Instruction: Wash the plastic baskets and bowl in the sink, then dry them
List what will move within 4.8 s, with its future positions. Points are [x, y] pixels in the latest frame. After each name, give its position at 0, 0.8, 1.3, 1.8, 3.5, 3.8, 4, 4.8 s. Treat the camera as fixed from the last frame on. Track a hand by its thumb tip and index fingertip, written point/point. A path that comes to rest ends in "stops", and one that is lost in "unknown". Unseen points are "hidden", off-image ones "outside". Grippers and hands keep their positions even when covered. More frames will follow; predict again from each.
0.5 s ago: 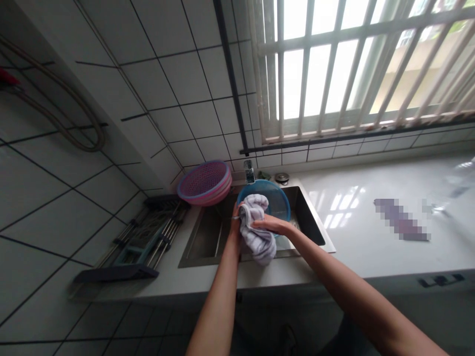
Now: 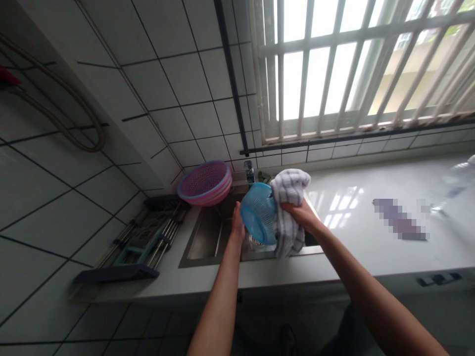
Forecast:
white striped towel: [288, 206] [293, 187] [265, 192] [264, 172] [309, 230] [315, 194] [322, 185] [281, 214]
translucent turquoise plastic basket: [263, 214] [280, 223] [273, 226] [258, 213] hidden [327, 181] stops
left hand: [237, 201]/[248, 201] [257, 208]/[256, 220] [245, 203]/[248, 214] unknown
right hand: [280, 205]/[280, 197] [296, 195]/[295, 195] [270, 207]/[262, 196] [265, 190]/[265, 188] [314, 235]/[303, 228] [308, 190]/[309, 186] [320, 177]/[319, 178] [277, 210]/[275, 204]

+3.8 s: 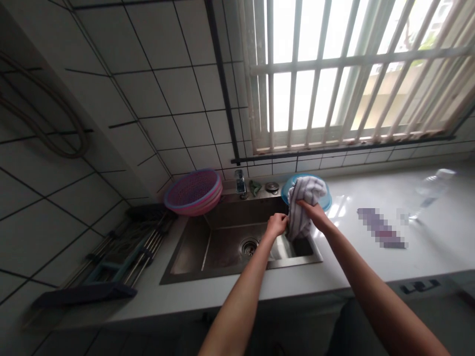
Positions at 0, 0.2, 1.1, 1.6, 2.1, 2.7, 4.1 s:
white striped towel: [304, 205] [311, 195] [271, 225] [274, 224] [274, 221] [320, 194] [251, 225]
pale blue perforated basket: [192, 189] [192, 189] [192, 189] [192, 191] [168, 164] [245, 214] [261, 218]
right hand: [297, 200]/[299, 196] [308, 188]/[307, 189] [268, 221]/[266, 215] [269, 226]/[268, 216] [269, 221]/[268, 212] [307, 192]/[314, 190] [256, 237]/[251, 235]

